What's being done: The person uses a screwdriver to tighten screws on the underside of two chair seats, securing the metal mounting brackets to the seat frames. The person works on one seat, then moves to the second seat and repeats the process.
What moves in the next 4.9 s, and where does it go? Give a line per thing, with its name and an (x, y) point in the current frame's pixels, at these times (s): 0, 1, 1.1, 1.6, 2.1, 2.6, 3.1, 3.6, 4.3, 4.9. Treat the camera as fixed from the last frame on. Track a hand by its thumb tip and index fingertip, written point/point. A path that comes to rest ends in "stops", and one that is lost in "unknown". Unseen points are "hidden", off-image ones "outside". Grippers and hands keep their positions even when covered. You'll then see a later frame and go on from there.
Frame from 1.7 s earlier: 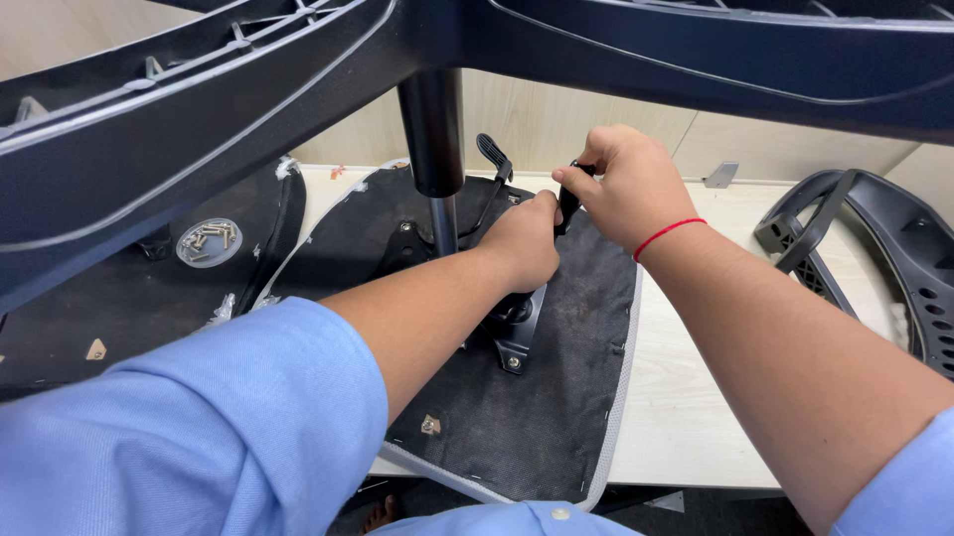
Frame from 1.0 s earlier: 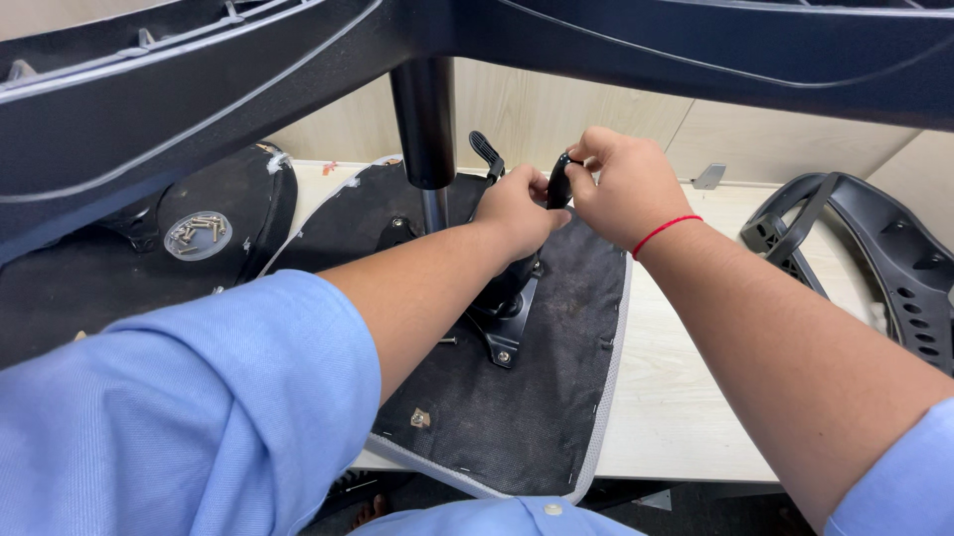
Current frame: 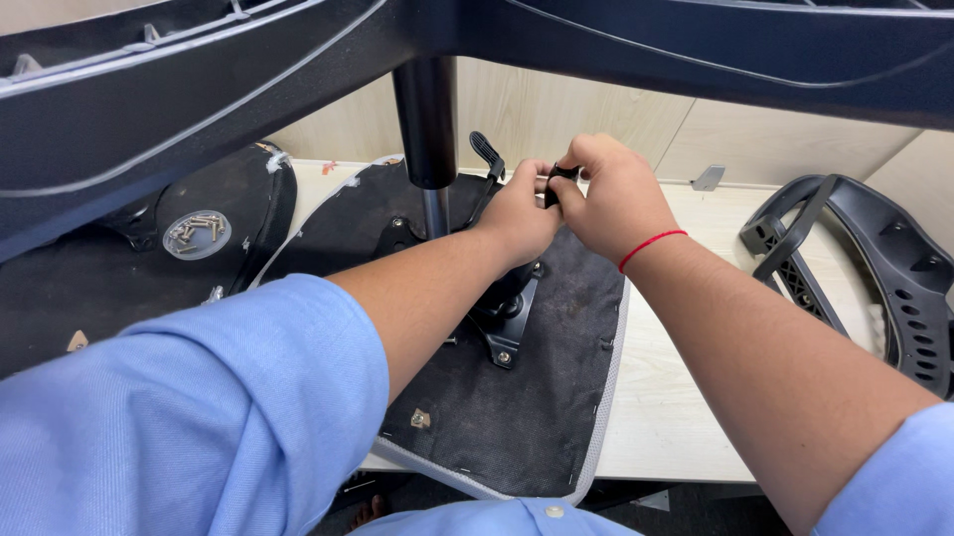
left hand: (568, 203)/(556, 174) (574, 205)/(555, 181) (573, 209)/(544, 188) (568, 204)/(549, 173) (569, 206)/(544, 186) (569, 201)/(548, 187) (569, 210)/(549, 198) (562, 208)/(552, 203) (572, 209)/(544, 183) (570, 205)/(547, 176)
right hand: (557, 184)/(567, 173) (558, 167)/(580, 172) (543, 176)/(576, 178) (548, 176)/(579, 179) (554, 173)/(568, 171) (562, 166)/(570, 159) (568, 166)/(572, 163) (564, 169)/(574, 169) (552, 177)/(582, 175) (549, 177)/(578, 170)

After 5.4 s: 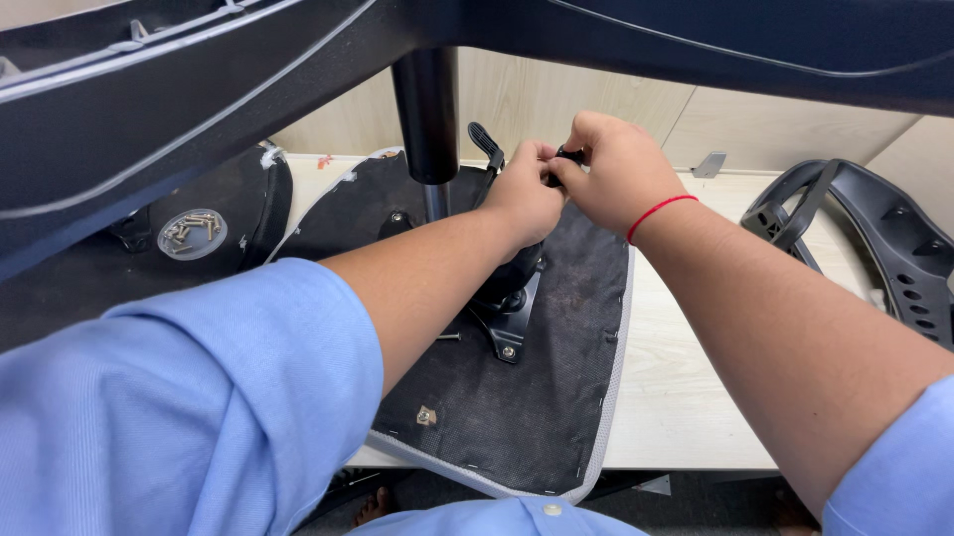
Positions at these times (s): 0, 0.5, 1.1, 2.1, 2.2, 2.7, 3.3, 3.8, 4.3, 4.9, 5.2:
left hand: (573, 183)/(556, 153) (587, 198)/(567, 176) (586, 188)/(567, 174) (566, 186)/(556, 182) (569, 186)/(555, 180) (556, 173)/(546, 175) (562, 176)/(543, 176) (572, 189)/(549, 176) (571, 185)/(549, 179) (575, 187)/(551, 183) (569, 185)/(551, 168)
right hand: (563, 168)/(581, 163) (564, 164)/(593, 165) (563, 155)/(576, 133) (559, 160)/(561, 146) (561, 161)/(568, 146) (554, 163)/(556, 147) (554, 171)/(562, 153) (554, 159)/(578, 152) (575, 163)/(559, 140) (579, 160)/(556, 145) (574, 153)/(563, 138)

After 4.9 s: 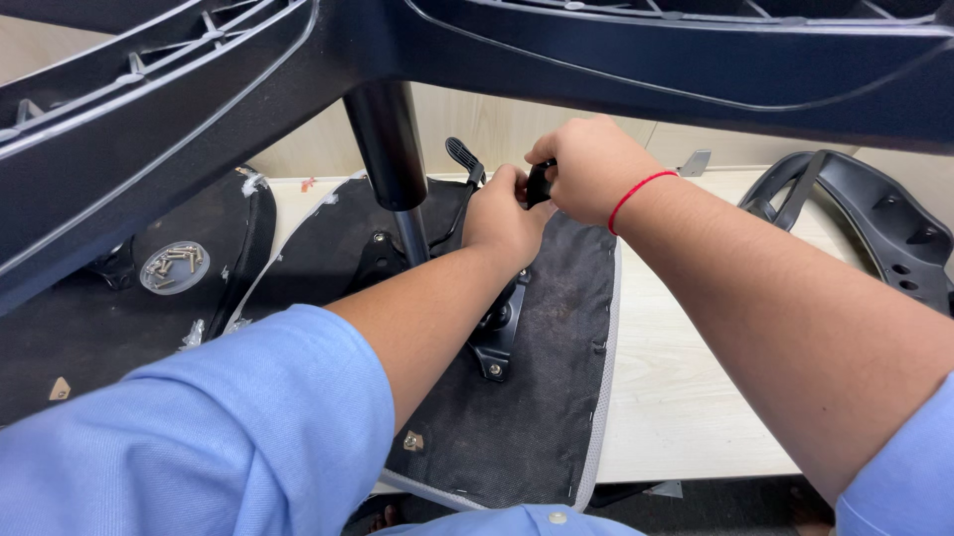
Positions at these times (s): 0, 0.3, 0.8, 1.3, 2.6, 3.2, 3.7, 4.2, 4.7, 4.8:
black-handled screwdriver: (537, 186) (540, 182) (542, 187) (532, 192) (531, 195) (523, 195) (531, 214) (626, 260) (554, 321) (555, 317)
small metal screw: hidden hidden hidden hidden hidden hidden (429, 347) (443, 352) (526, 319) (529, 316)
left hand: (555, 200)/(532, 197) (550, 198)/(532, 182) (563, 197)/(544, 183) (558, 200)/(539, 195) (548, 205)/(527, 195) (540, 202)/(532, 188) (487, 242)/(490, 219) (438, 361)/(445, 348) (524, 322)/(526, 323) (525, 318)/(526, 317)
right hand: (558, 174)/(535, 159) (552, 167)/(541, 153) (549, 167)/(559, 155) (542, 182)/(559, 174) (533, 187)/(557, 184) (521, 180)/(556, 193) (527, 196)/(557, 191) (662, 181)/(658, 197) (537, 339)/(535, 329) (535, 334)/(533, 325)

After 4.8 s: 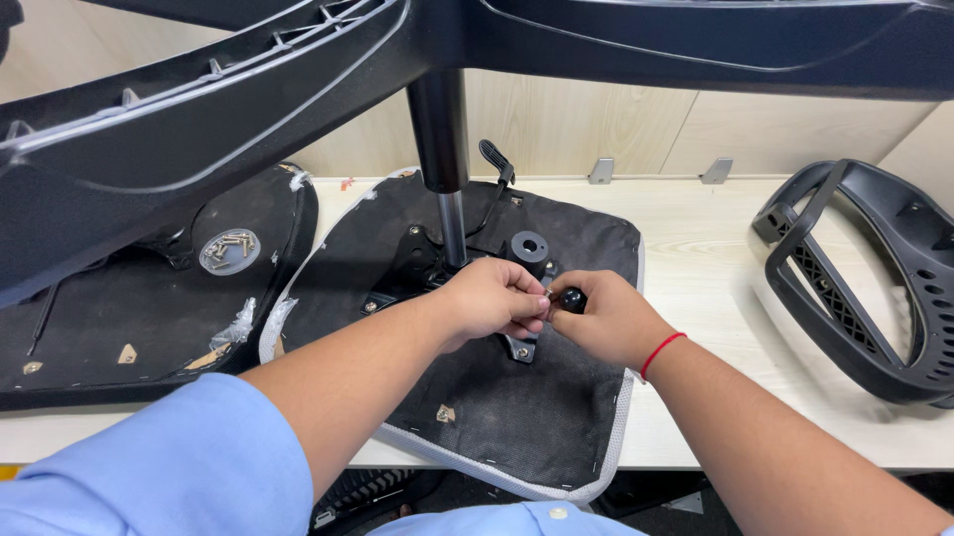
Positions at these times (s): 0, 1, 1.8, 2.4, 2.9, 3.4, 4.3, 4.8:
black-handled screwdriver: (571, 301) (546, 322) (552, 394) (576, 397) (613, 383) (642, 427) (506, 309) (526, 311)
grey-edged chair seat with wheeled base: (464, 311) (464, 311) (469, 308) (469, 302) (501, 307) (499, 303) (512, 302) (515, 300)
small metal screw: (547, 299) (485, 308) hidden hidden hidden hidden hidden hidden
left hand: (543, 301)/(543, 301) (483, 311)/(491, 321) (362, 317)/(318, 287) (354, 351)/(311, 315) (375, 330)/(343, 294) (354, 306)/(351, 260) (372, 286)/(362, 228) (368, 275)/(359, 241)
right hand: (552, 316)/(550, 309) (558, 346)/(542, 302) (481, 476)/(498, 357) (538, 450)/(529, 352) (600, 396)/(599, 368) (596, 385)/(617, 404) (477, 317)/(514, 290) (499, 297)/(555, 268)

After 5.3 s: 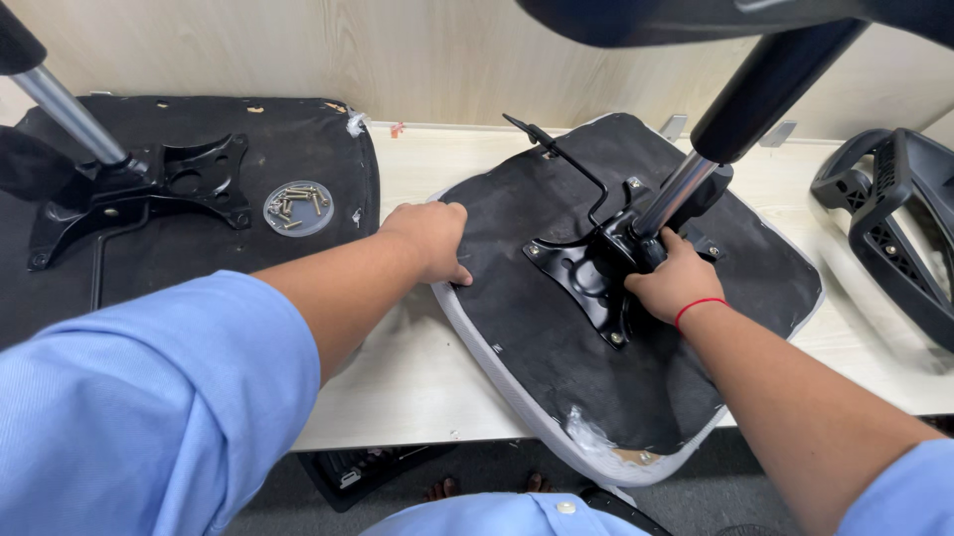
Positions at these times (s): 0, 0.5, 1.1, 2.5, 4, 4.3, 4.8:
black-handled screwdriver: (659, 271) (687, 278) (707, 346) (677, 298) (628, 201) (532, 263) (520, 289)
left hand: (464, 284)/(446, 233) (450, 301)/(436, 256) (662, 110)/(664, 138) (525, 217)/(525, 220) (424, 229)/(422, 232) (433, 233)/(436, 238) (434, 265)/(428, 258)
right hand: (630, 282)/(670, 228) (659, 296)/(677, 239) (653, 304)/(678, 280) (653, 308)/(677, 284) (619, 141)/(630, 91) (532, 280)/(512, 231) (529, 306)/(507, 262)

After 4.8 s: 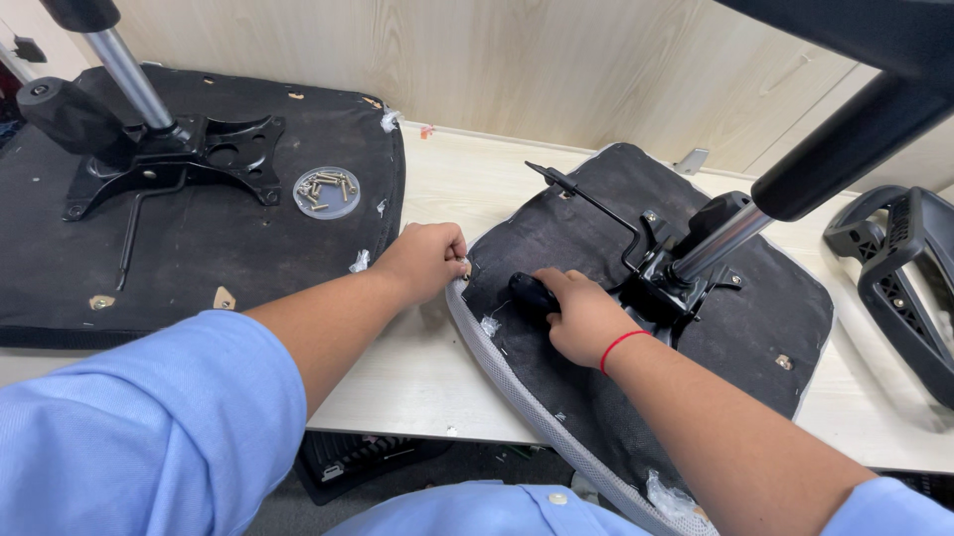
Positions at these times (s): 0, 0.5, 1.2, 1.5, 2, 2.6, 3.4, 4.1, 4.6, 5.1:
black-handled screwdriver: (546, 302) (537, 267) hidden hidden hidden hidden (561, 275) (561, 275) (554, 271) (558, 281)
left hand: (464, 268)/(458, 261) (462, 279)/(471, 270) (459, 293)/(460, 272) (461, 295)/(458, 280) (458, 299)/(453, 276) (458, 298)/(456, 273) (460, 299)/(455, 275) (456, 284)/(458, 276) (482, 288)/(483, 277) (475, 285)/(473, 276)
right hand: (554, 320)/(536, 274) (538, 291)/(536, 248) (470, 271)/(468, 270) (462, 262)/(482, 277) (469, 273)/(467, 275) (477, 273)/(465, 272) (463, 270)/(481, 278) (475, 279)/(475, 271) (548, 280)/(567, 245) (559, 292)/(574, 291)

